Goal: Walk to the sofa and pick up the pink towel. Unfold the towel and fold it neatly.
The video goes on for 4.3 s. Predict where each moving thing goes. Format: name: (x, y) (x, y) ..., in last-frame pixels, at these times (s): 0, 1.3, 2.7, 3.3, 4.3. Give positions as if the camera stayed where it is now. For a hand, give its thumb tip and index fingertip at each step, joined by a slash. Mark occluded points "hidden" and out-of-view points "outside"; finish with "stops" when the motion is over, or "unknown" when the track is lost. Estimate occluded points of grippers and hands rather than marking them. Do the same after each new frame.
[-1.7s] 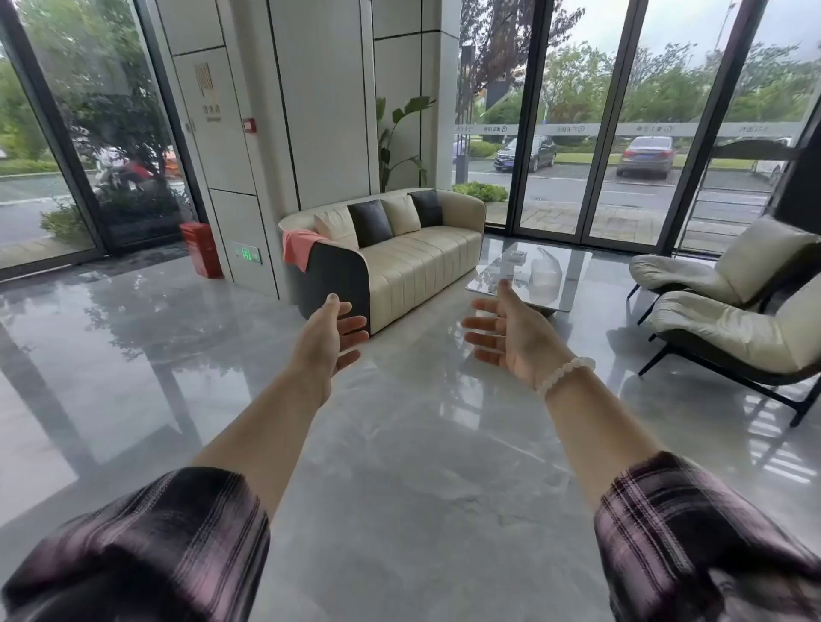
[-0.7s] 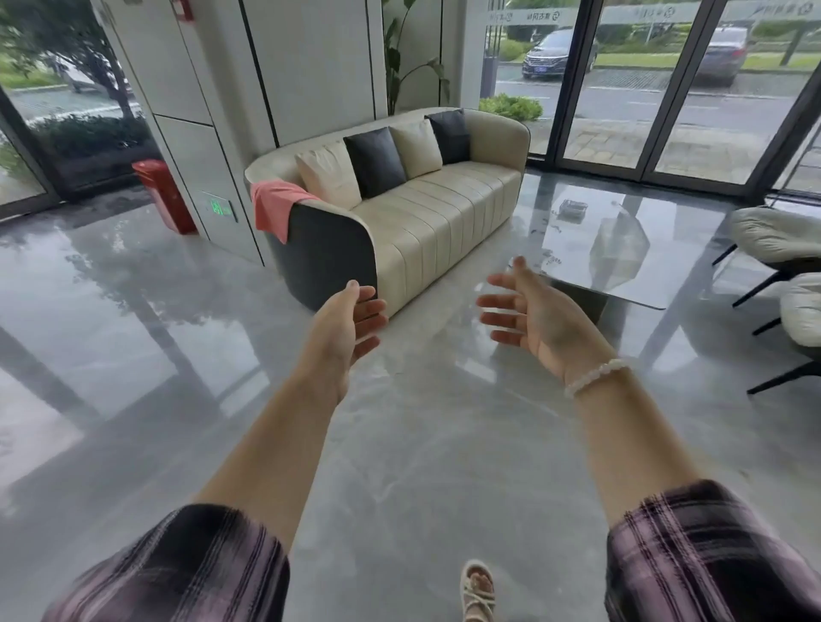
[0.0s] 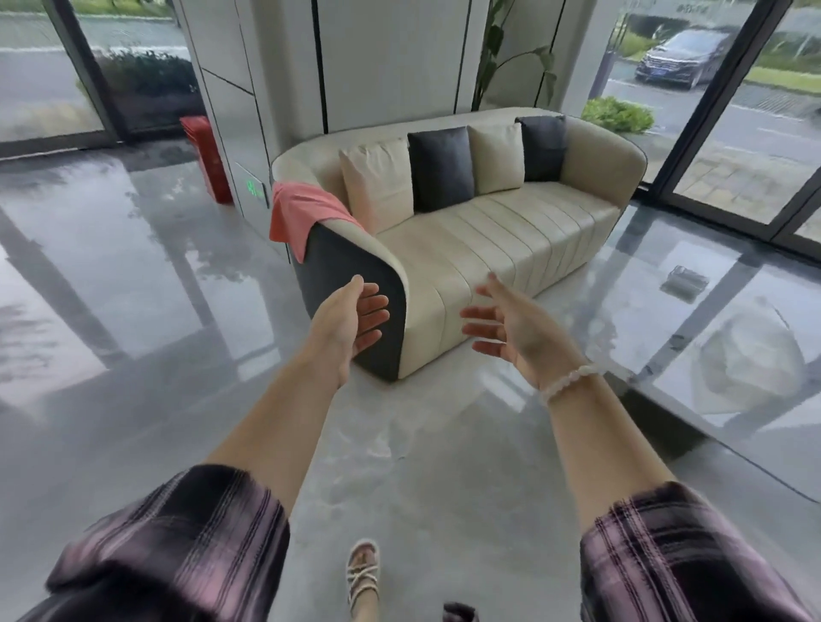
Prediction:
pink towel: (303, 213) (303, 213) (329, 198) (438, 122) (615, 69)
left hand: (359, 277)/(384, 288) (329, 149)/(333, 151) (340, 172)/(337, 174) (437, 99)/(431, 102) (627, 26)/(620, 21)
right hand: (489, 272)/(467, 292) (387, 145)/(379, 160) (374, 201)/(368, 197) (482, 117)/(480, 116) (716, 35)/(713, 20)

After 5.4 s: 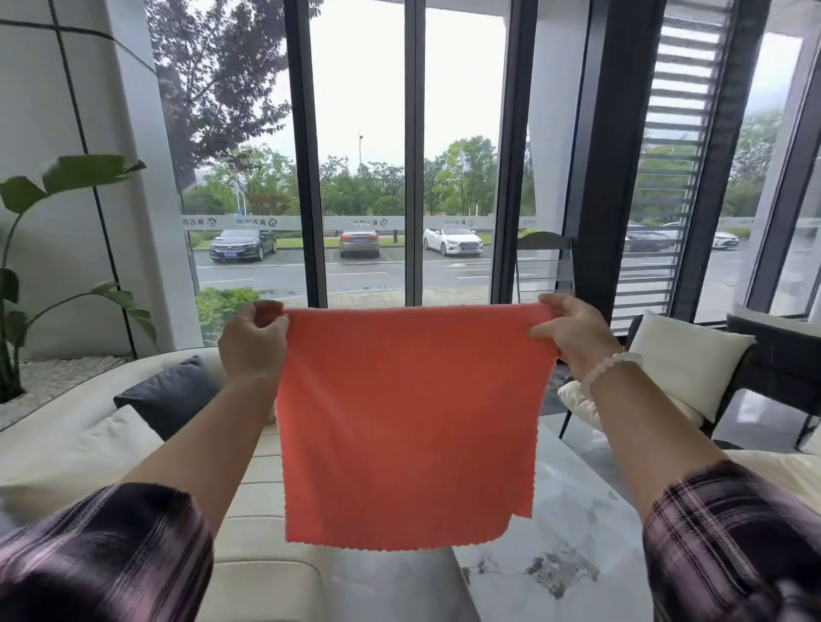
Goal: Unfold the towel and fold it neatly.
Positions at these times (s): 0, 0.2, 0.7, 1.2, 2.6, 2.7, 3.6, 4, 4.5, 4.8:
pink towel: (410, 426) (401, 430) (418, 425) (429, 451) (385, 416) (383, 412) (421, 407) (406, 407) (416, 396) (407, 400)
left hand: (281, 311)/(281, 304) (270, 303)/(265, 301) (281, 321)/(279, 322) (338, 319)/(329, 332) (351, 271)/(359, 280) (338, 273)/(341, 284) (360, 341)/(380, 356) (385, 345)/(382, 336) (377, 358)/(362, 321) (368, 360)/(366, 328)
right hand: (527, 331)/(533, 300) (524, 323)/(526, 306) (528, 304)/(530, 306) (502, 336)/(503, 340) (449, 354)/(454, 357) (454, 332)/(459, 334) (415, 306)/(413, 304) (456, 296)/(463, 293) (445, 325)/(441, 334) (454, 359)/(446, 320)

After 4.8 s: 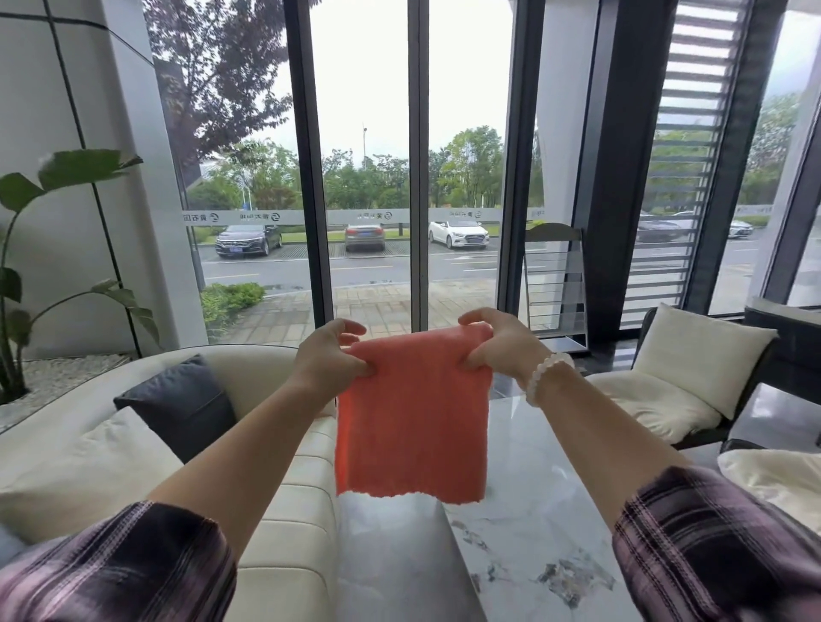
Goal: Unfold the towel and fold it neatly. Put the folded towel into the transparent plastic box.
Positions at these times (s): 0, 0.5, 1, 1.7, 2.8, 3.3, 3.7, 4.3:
pink towel: (413, 414) (397, 391) (382, 376) (411, 367) (494, 384) (610, 441) (635, 487) (554, 621)
left hand: (369, 370)/(367, 333) (350, 350)/(350, 341) (337, 303)/(335, 299) (386, 346)/(383, 338) (458, 323)/(457, 322) (541, 342)/(546, 343) (572, 372)/(576, 375) (554, 467)/(553, 473)
right hand: (465, 367)/(455, 323) (453, 335)/(451, 335) (403, 363)/(402, 350) (431, 333)/(434, 325) (480, 332)/(492, 329) (563, 360)/(585, 359) (600, 392)/(620, 394) (578, 492)/(585, 502)

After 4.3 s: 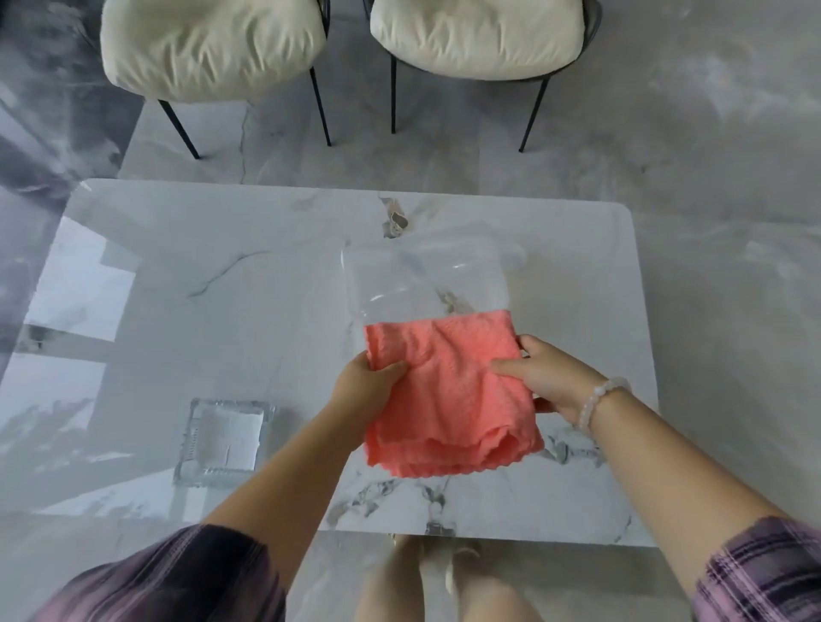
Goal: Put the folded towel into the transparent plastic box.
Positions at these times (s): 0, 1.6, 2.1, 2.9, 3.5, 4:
pink towel: (448, 392) (426, 320) (460, 333) stops
transparent plastic box: (430, 285) (430, 285) (430, 285) (491, 336) stops
left hand: (406, 359)/(400, 357) (388, 322)/(386, 321) (380, 349)/(372, 346) (412, 367)/(418, 374) stops
right hand: (486, 359)/(489, 348) (466, 293)/(467, 296) (508, 349)/(501, 340) (560, 374)/(561, 379) (564, 378)/(565, 387) (563, 382)/(565, 389)

